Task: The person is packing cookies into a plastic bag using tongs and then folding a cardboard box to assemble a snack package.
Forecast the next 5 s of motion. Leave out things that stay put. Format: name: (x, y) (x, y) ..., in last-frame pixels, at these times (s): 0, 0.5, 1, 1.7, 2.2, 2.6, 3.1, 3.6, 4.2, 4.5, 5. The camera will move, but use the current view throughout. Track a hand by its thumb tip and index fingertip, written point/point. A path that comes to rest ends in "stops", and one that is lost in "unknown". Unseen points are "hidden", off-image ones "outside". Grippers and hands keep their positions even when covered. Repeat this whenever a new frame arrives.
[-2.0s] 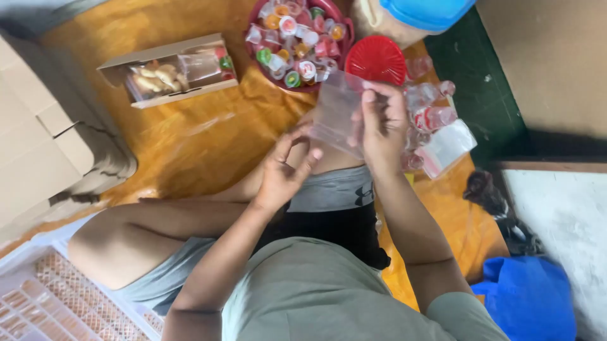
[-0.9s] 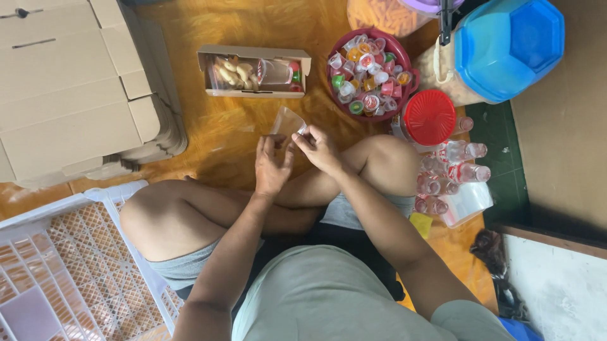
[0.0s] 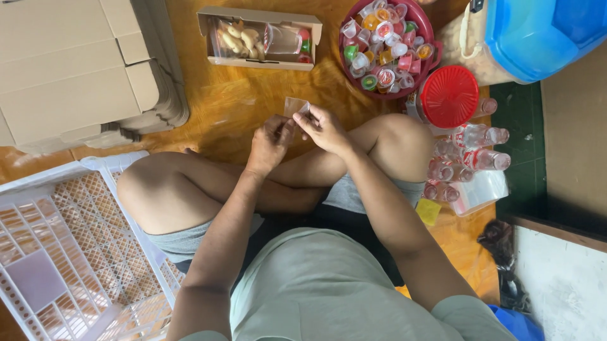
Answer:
clear plastic zip bag: (295, 111) (289, 109) (284, 119) (303, 120) (314, 129) (309, 131) (309, 133) (313, 135) stops
round red lid: (450, 96) (450, 96) (450, 96) (450, 96) (450, 96) (450, 96) (450, 96) (450, 93) (452, 97) (470, 89) (464, 90)
left hand: (290, 124)/(294, 126) (292, 126)/(291, 128) (301, 138)/(296, 132) (293, 132)/(292, 121) (307, 144)/(298, 123) (311, 152)/(299, 120) (316, 152)/(308, 110) (320, 154)/(315, 113) stops
right hand: (295, 115)/(297, 123) (293, 125)/(294, 127) (309, 115)/(310, 103) (315, 122)/(311, 110) (313, 126)/(308, 115) (311, 134)/(307, 121) (344, 115)/(344, 107) (414, 103)/(436, 101) (421, 102)/(432, 86) (457, 99)/(473, 79) (465, 105)/(474, 94)

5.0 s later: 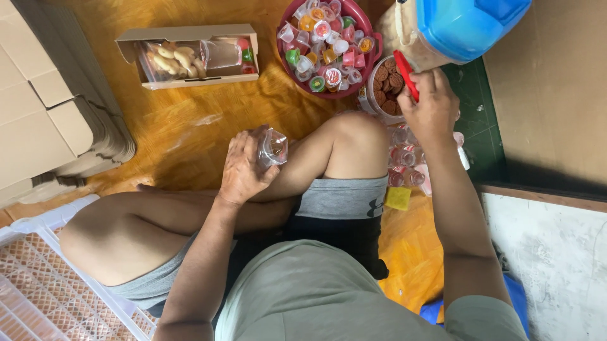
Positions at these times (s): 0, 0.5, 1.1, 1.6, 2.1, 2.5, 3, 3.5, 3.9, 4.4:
clear plastic zip bag: (270, 148) (271, 148) (271, 147) (269, 143) (299, 108) (334, 116) (327, 115) stops
round red lid: (406, 76) (358, 42) stops
metal tongs: outside outside outside outside (444, 24) (440, 133) (435, 133) (436, 130) (442, 131) (442, 134)
left hand: (282, 166)/(265, 127) (281, 165)/(265, 127) (293, 170)/(264, 125) (293, 164)/(261, 117) (319, 132)/(295, 82) (345, 148)/(336, 89) (339, 144)/(329, 89) (340, 141)/(330, 88) (342, 141)/(332, 89) (338, 138)/(326, 89)
right hand: (409, 91)/(414, 79) (360, 66)/(360, 57) (385, 16)/(395, 8) outside (445, 63)/(457, 46) (449, 176)/(466, 155) (452, 168)/(466, 147) (459, 164)/(473, 145) (462, 164)/(473, 145) (468, 161)/(478, 140)

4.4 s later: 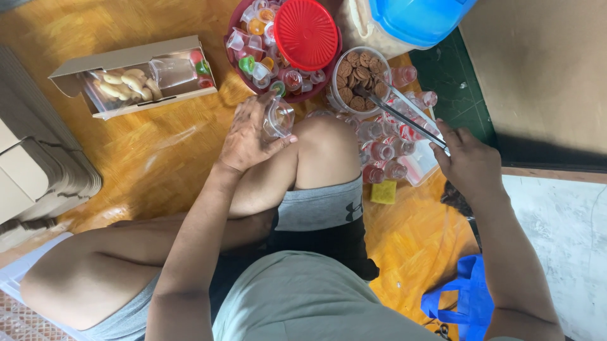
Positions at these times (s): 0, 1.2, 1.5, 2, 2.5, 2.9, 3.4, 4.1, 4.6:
clear plastic zip bag: (278, 117) (293, 93) (309, 89) (319, 93) (263, 65) (279, 82) (282, 87) (286, 93) (288, 94)
metal tongs: (408, 117) (416, 113) (405, 123) (393, 132) (434, 110) (418, 123) (403, 112) stops
round brown cookies: hidden (367, 70) (347, 76) (326, 95) hidden hidden hidden hidden hidden
left hand: (296, 140)/(273, 92) (310, 117)/(288, 65) (324, 114)/(306, 57) (336, 116)/(320, 61) (285, 71)/(256, 28) (298, 94)/(281, 52) (301, 102)/(278, 57) (304, 109)/(281, 66) (306, 109)/(285, 65)
right hand: (436, 142)/(443, 119) (443, 151)/(448, 130) (447, 170)/(443, 147) (438, 177)/(433, 151) (469, 163)/(468, 140) (442, 163)/(451, 140) (425, 149)/(435, 127) stops

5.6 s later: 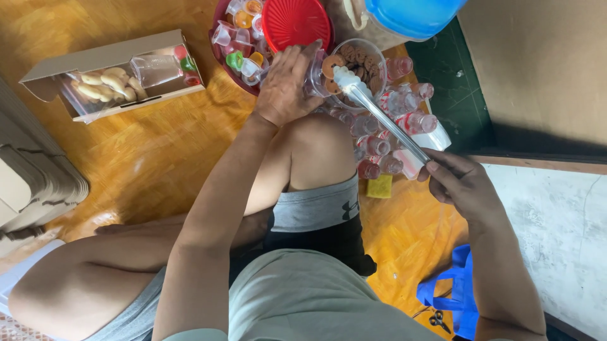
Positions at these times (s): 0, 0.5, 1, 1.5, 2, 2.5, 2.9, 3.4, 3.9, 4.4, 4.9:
clear plastic zip bag: (315, 75) (323, 78) (289, 74) (309, 103) (348, 96) (346, 90) (342, 90) (304, 75) (237, 77) (199, 105) (205, 113)
metal tongs: (385, 117) (390, 114) (401, 97) (404, 82) (396, 64) (394, 51) (401, 50) (412, 55) (387, 47) (277, 28) (247, 30)
left hand: (326, 94)/(315, 42) (336, 96)/(322, 45) (273, 57)/(303, 15) (282, 89)/(344, 54) (328, 74)/(324, 45) (332, 80)/(322, 67) (321, 70)/(332, 76) (299, 71)/(298, 66) (225, 76)/(230, 73) (184, 109)/(187, 109) (182, 114)/(197, 106)
right hand: (433, 166)/(423, 152) (442, 167)/(433, 148) (442, 157)/(435, 138) (429, 150)/(423, 132) (385, 124)/(390, 94) (391, 92)/(388, 67) (400, 92)/(400, 66) (410, 115)/(413, 94) (385, 114)/(389, 96) (295, 62)/(307, 45) (282, 58)/(290, 43)

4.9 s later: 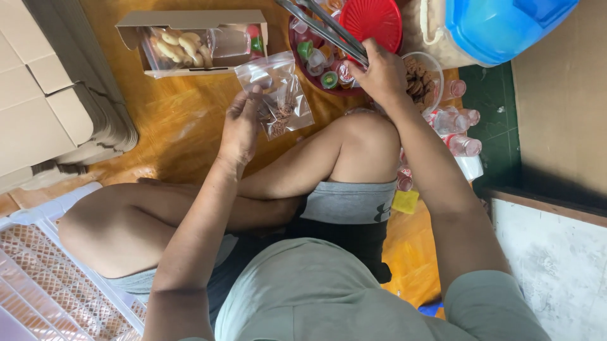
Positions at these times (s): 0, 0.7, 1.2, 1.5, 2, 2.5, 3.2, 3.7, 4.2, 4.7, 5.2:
clear plastic zip bag: (275, 95) (276, 97) (278, 99) (278, 98) (282, 99) (288, 112) (252, 130) (255, 122) (256, 121) (256, 130) (248, 122)
round red lid: (371, 25) (388, 38) (421, 78) (418, 81) (418, 83) (409, 76) stops
metal tongs: (327, 28) (370, 40) (392, 70) (377, 70) (409, 61) (411, 58) (407, 65) stops
left hand: (256, 90)/(268, 86) (259, 92)/(271, 90) (262, 91)/(273, 91) (263, 92)/(273, 91) (267, 93)/(277, 98) (274, 104)/(281, 105) (237, 124)/(247, 130) (237, 116)/(240, 111) (242, 116)/(242, 114) (263, 127)/(260, 122) (230, 110)/(233, 109)
right hand: (349, 62)/(362, 49) (382, 76)/(397, 64) (398, 109)/(417, 106) (387, 112)/(404, 108) (412, 104)/(426, 99) (403, 105)/(430, 96) (275, 119)/(272, 104) (273, 109)/(273, 104) (273, 104)/(276, 102) (265, 122)/(266, 119) (265, 124)/(264, 116)

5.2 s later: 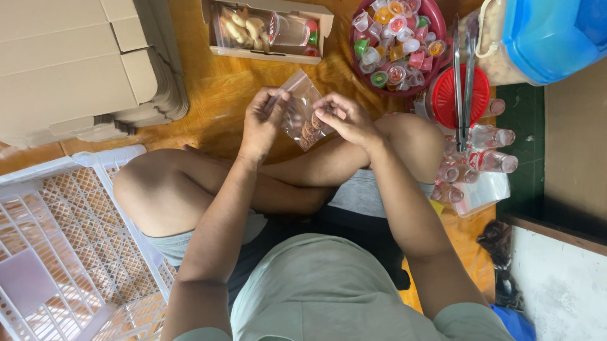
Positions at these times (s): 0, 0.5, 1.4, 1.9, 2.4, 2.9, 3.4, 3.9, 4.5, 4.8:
clear plastic zip bag: (303, 110) (305, 107) (294, 87) (252, 26) (251, 24) (253, 25) (253, 23) (238, 25) stops
left hand: (292, 94)/(293, 95) (285, 98)/(288, 93) (277, 90)/(271, 64) (240, 39)/(236, 30) (234, 30)/(237, 29) (247, 43)/(247, 44) (251, 46)/(251, 40) (204, 13)/outside (207, 7)/(204, 2) (211, 31)/(209, 21)
right hand: (317, 115)/(316, 108) (319, 108)/(322, 101) (296, 95)/(305, 73) (277, 56)/(281, 31) (269, 65)/(258, 38) (283, 41)/(279, 29) (285, 50)/(279, 30) (349, 16)/outside (331, 30)/(334, 14) (335, 41)/(333, 29)

